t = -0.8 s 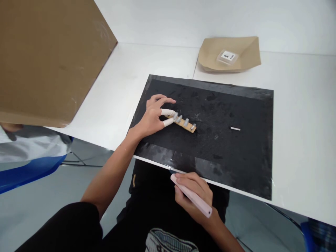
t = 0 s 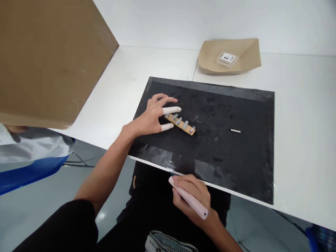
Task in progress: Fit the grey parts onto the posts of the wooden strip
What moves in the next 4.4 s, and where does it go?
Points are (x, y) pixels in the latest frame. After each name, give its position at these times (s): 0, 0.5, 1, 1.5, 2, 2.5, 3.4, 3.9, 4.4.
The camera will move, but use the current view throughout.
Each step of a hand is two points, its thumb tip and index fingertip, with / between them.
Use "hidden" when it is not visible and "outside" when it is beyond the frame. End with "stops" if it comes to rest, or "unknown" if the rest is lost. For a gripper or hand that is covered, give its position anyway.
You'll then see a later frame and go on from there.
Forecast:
pink pen-shaped tool: (189, 197) (187, 197) (186, 196) (185, 195) (185, 195) (183, 195) (183, 195) (201, 205) (227, 184)
left hand: (172, 122)/(180, 111) (173, 121)/(182, 117) (172, 119)/(180, 118) (168, 124)/(180, 114) (172, 125)/(176, 118) (172, 122)/(173, 120) (172, 125)/(176, 120) (164, 133)/(156, 95) (169, 134)/(145, 98)
right hand: (176, 186)/(173, 183) (176, 184)/(172, 183) (176, 183)/(171, 183) (175, 183)/(170, 181) (175, 183)/(170, 181) (174, 182)/(170, 181) (174, 183)/(169, 180) (187, 193)/(184, 191) (205, 173)/(208, 167)

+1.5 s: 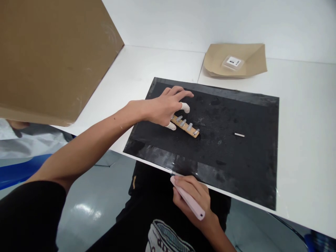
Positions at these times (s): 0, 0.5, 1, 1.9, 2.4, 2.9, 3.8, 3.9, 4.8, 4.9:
pink pen-shaped tool: (188, 198) (188, 198) (186, 198) (186, 198) (205, 209) (232, 188) (205, 154) (203, 149) (217, 145) (217, 142)
wooden strip with posts: (184, 126) (184, 126) (184, 126) (184, 126) (184, 126) (184, 126) (184, 126) (184, 124) (199, 124) (199, 122)
grey nail tip on holder: (179, 118) (179, 118) (179, 118) (179, 118) (179, 118) (179, 118) (178, 118) (177, 118) (193, 119) (194, 117)
grey nail tip on holder: (184, 122) (184, 122) (184, 122) (184, 122) (184, 122) (184, 122) (184, 119) (184, 120) (200, 120) (201, 119)
left hand: (172, 125)/(184, 116) (176, 126)/(180, 119) (176, 124)/(177, 121) (176, 126)/(180, 121) (167, 134)/(162, 96) (172, 136)/(151, 99) (172, 142)/(156, 103) (173, 142)/(157, 104) (184, 141)/(178, 110) (185, 141)/(180, 110)
right hand: (178, 185)/(174, 183) (177, 185)/(173, 183) (177, 184)/(173, 182) (177, 185)/(172, 182) (190, 196)/(188, 194) (209, 176)/(212, 171) (190, 148)/(190, 145) (190, 145)/(189, 143) (201, 143)/(199, 143) (203, 143)/(200, 142)

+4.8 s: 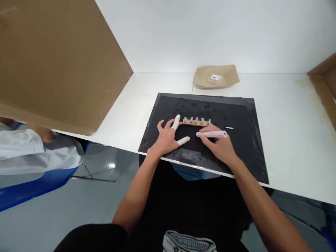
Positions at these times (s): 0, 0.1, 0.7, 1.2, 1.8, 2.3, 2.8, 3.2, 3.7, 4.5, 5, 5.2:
pink pen-shaped tool: (212, 134) (212, 132) (218, 139) (232, 134) (227, 133) (232, 132) (230, 133) (227, 135) (225, 136) (222, 136) stops
left hand: (187, 137)/(180, 112) (187, 137)/(181, 113) (182, 132)/(180, 116) (193, 126)/(196, 114) (195, 128)/(196, 120) (196, 127)/(198, 114) (195, 127)/(196, 119) (195, 125)/(197, 119) (196, 124)/(195, 121) (193, 123)/(194, 122) stops
right hand: (200, 135)/(198, 135) (201, 134)/(200, 135) (207, 134)/(207, 133) (218, 129)/(219, 126) (214, 128)/(215, 125) (217, 128)/(218, 126) (215, 130)/(215, 126) (210, 133)/(212, 128) (208, 135)/(210, 129) stops

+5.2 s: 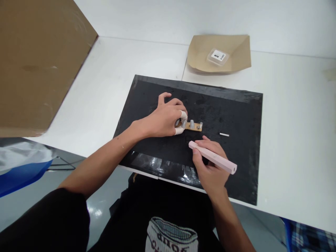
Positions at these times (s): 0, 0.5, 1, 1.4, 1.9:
grey nail tip on holder: (184, 124) (185, 126) (173, 141) (161, 145) (170, 140)
left hand: (179, 125)/(180, 125) (179, 123)/(182, 126) (171, 136)/(171, 138) (159, 143)/(158, 147) (169, 145)/(168, 140)

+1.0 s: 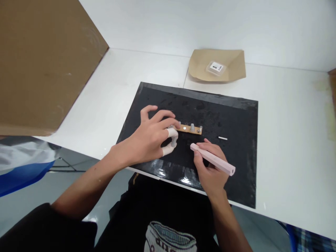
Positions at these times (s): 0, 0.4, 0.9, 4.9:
grey nail tip on holder: (174, 142) (163, 146) (172, 142) (210, 181)
left hand: (173, 137)/(173, 139) (161, 144)/(160, 148) (171, 147)/(170, 142) (206, 175)/(212, 177)

